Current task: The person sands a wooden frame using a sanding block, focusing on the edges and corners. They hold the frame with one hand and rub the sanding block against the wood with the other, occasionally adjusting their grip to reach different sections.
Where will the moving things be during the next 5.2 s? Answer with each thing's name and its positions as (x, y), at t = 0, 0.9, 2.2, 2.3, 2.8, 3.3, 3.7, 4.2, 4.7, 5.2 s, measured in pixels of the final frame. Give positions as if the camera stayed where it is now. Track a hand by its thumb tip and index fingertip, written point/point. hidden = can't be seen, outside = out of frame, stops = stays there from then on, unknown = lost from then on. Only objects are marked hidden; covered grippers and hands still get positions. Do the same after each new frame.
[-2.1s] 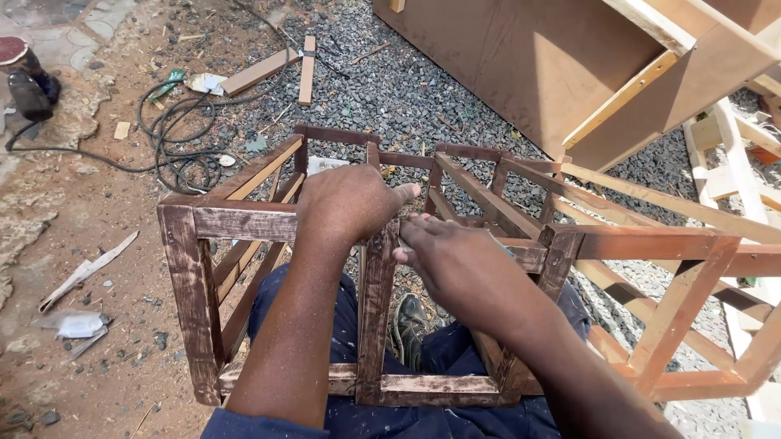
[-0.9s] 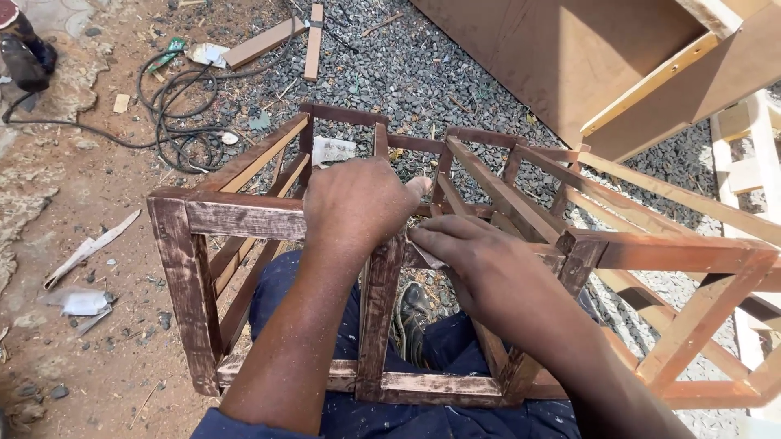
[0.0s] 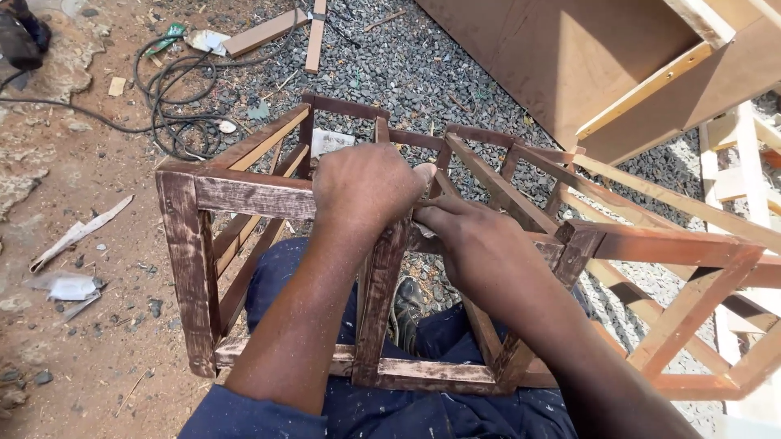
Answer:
brown wooden frame: (543, 250) (545, 246) (539, 224) (545, 245) (525, 267) (524, 247) (523, 247) (553, 219) (542, 242) (543, 222)
folded sandpaper pad: hidden (435, 243) (469, 242) (444, 248) (436, 218) (487, 213) (491, 208) (462, 223) (443, 241) (473, 239)
left hand: (425, 168)/(381, 197) (424, 166)/(389, 202) (423, 166)/(382, 197) (427, 167)/(381, 194) (429, 160)/(382, 179) (425, 160)/(382, 182) (422, 156)/(380, 183) (425, 156)/(383, 183) (418, 161)/(377, 187) (418, 162)/(380, 194)
right hand: (453, 244)/(420, 218) (459, 263)/(426, 226) (483, 248)/(459, 229) (455, 265)/(440, 226) (447, 206)/(443, 231) (490, 194)/(503, 231) (498, 188)/(498, 228) (464, 227)/(447, 210) (462, 261)/(444, 218) (489, 262)/(477, 235)

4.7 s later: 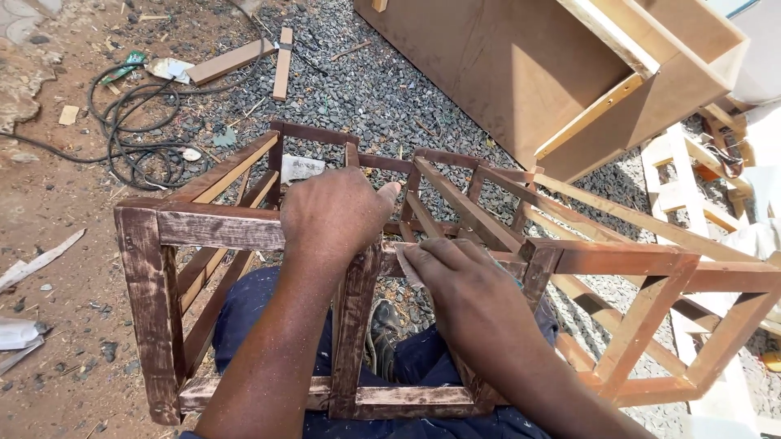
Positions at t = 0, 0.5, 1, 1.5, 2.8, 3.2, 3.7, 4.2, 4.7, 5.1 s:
brown wooden frame: (506, 262) (506, 243) (505, 244) (509, 242) (508, 265) (521, 259) (517, 273) (527, 262) (539, 265) (544, 264)
folded sandpaper pad: (412, 266) (441, 263) (431, 270) (417, 266) (395, 261) (420, 251) (520, 186) (511, 192) (508, 201) (503, 268)
left hand: (387, 188)/(347, 214) (387, 190)/(350, 220) (391, 188)/(352, 218) (387, 189)/(350, 217) (393, 193)/(352, 211) (388, 185)/(350, 207) (460, 262)/(453, 244) (504, 278)/(504, 249) (508, 223)/(510, 188) (519, 291)/(519, 264)
right hand: (432, 285)/(413, 243) (457, 285)/(446, 258) (441, 298)/(431, 249) (428, 282)/(417, 256) (408, 263)/(395, 253) (430, 257)/(419, 248) (531, 178)/(529, 170) (536, 168)/(530, 157) (514, 198)/(514, 187) (548, 159)/(529, 162)

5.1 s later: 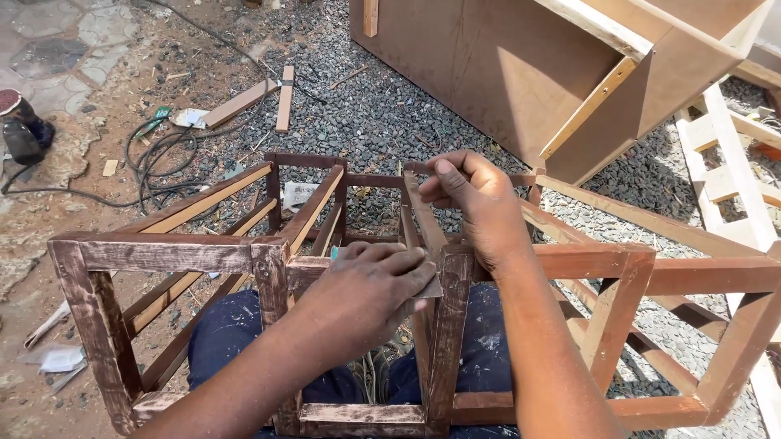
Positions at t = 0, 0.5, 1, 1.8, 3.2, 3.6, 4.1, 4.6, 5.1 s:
brown wooden frame: (454, 271) (449, 273) (450, 272) (451, 273) (458, 277) (452, 280) (448, 285) (449, 286) (461, 281)
folded sandpaper pad: (409, 278) (388, 263) (386, 265) (381, 267) (352, 269) (345, 269) (340, 260) (305, 257) (357, 275)
left hand: (421, 301)/(430, 273) (424, 263)/(404, 265) (420, 252)/(426, 250) (390, 281)/(404, 271) (423, 302)/(413, 301) (414, 293)/(412, 290) (414, 286)/(417, 290) (382, 279)/(399, 286) (431, 295)/(429, 290)
right hand: (439, 163)/(430, 168) (428, 170)/(421, 171) (427, 174)/(419, 176) (421, 179)/(414, 181) (416, 194)/(422, 197) (418, 189)/(420, 191) (413, 194)/(418, 194) (428, 189)/(427, 190) (430, 188)/(435, 190)

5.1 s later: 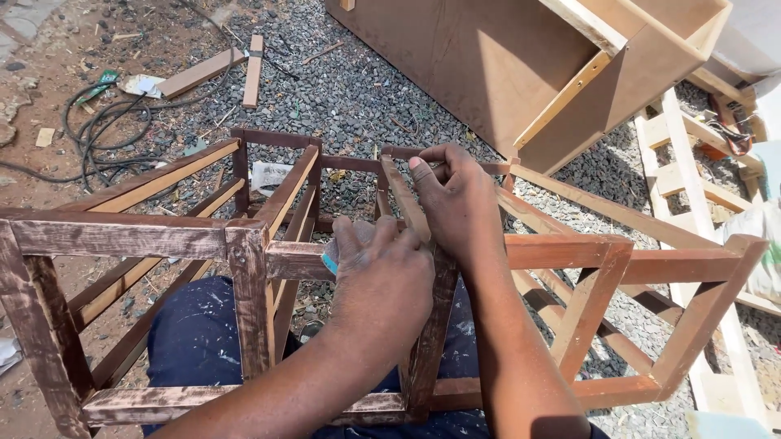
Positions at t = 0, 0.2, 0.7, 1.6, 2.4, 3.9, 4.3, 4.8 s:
folded sandpaper pad: (334, 257) (329, 267) (330, 245) (334, 251) (245, 244) (396, 245) (387, 247) (385, 245)
left hand: (412, 280)/(410, 274) (415, 296)/(404, 290) (395, 264)/(393, 262) (412, 263)/(413, 264) (338, 269)/(361, 248) (398, 248)/(402, 250) (403, 253)/(392, 262) (407, 251)/(407, 259)

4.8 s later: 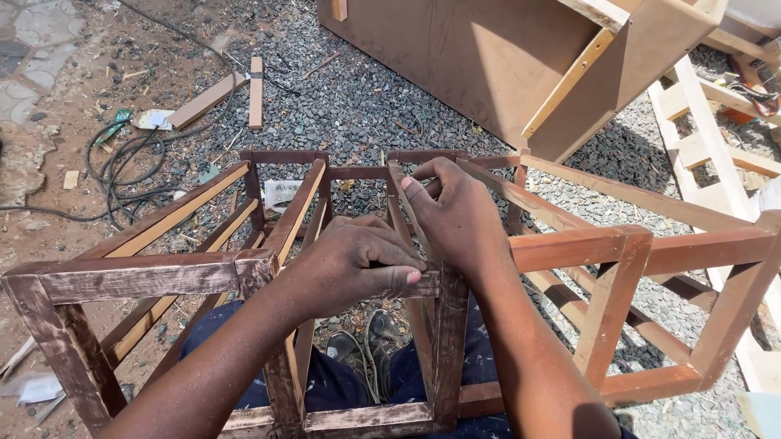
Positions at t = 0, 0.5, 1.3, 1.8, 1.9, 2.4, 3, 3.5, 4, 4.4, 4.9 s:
brown wooden frame: (449, 280) (451, 281) (452, 280) (451, 281) (452, 282) (454, 281) (453, 284) (453, 281) (450, 283) (444, 283) (419, 288)
folded sandpaper pad: (397, 266) (392, 268) (392, 258) (398, 261) (401, 268) (405, 268) (399, 278) (408, 267) (412, 273) (382, 333) (468, 346)
left hand: (419, 270)/(420, 277) (421, 277)/(423, 281) (413, 263)/(414, 274) (423, 271)/(421, 271) (421, 276)/(422, 273) (423, 297)/(422, 270) (424, 297)/(431, 272) (413, 279)/(426, 280) (409, 285)/(413, 269) (359, 367)/(370, 325) (361, 339)/(347, 278)
right hand: (409, 183)/(415, 184) (411, 188)/(416, 186) (413, 189)/(415, 190) (416, 189)/(416, 191) (416, 189)/(416, 192) (417, 190)/(416, 192) (416, 190)/(416, 192) (413, 193)/(413, 194) (419, 183)/(417, 183) (454, 326)/(457, 300) (471, 357)/(485, 321)

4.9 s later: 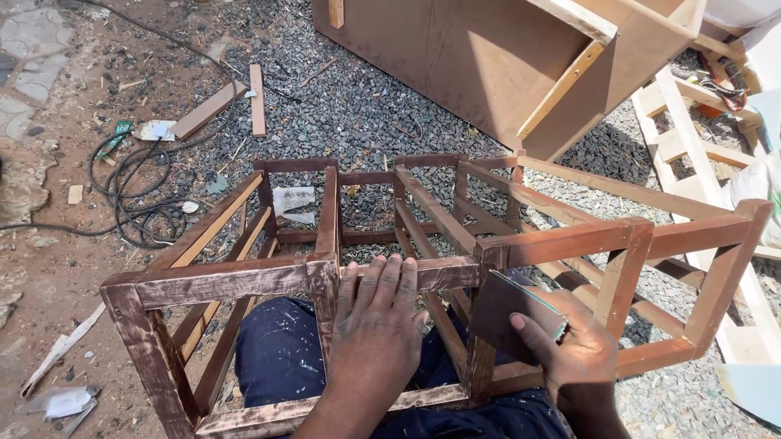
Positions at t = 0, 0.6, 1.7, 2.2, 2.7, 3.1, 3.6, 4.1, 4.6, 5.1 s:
brown wooden frame: (470, 271) (434, 273) (407, 278) (452, 269) (466, 273) (466, 272) (471, 254) (480, 253) (501, 268) (490, 272)
folded sandpaper pad: (512, 317) (454, 269) (407, 282) (363, 298) (359, 291) (367, 292) (405, 274) (423, 283) (559, 294) (546, 294)
left hand: (420, 317)/(405, 265) (317, 213)/(321, 214) (337, 232)/(309, 252) (334, 227)/(313, 251) (342, 229)/(313, 257) (346, 228)/(319, 250) (345, 222)/(318, 255) (353, 222)/(340, 218) (482, 279)/(468, 286) (429, 293)/(413, 289)
right hand: (517, 326)/(525, 296) (465, 295)/(440, 249) (417, 297)/(416, 279) (387, 312)/(356, 284) (374, 303)/(364, 278) (384, 285)/(375, 290) (425, 281)/(428, 278) (448, 292)/(439, 278) (569, 285)/(561, 272) (561, 284)/(550, 265)

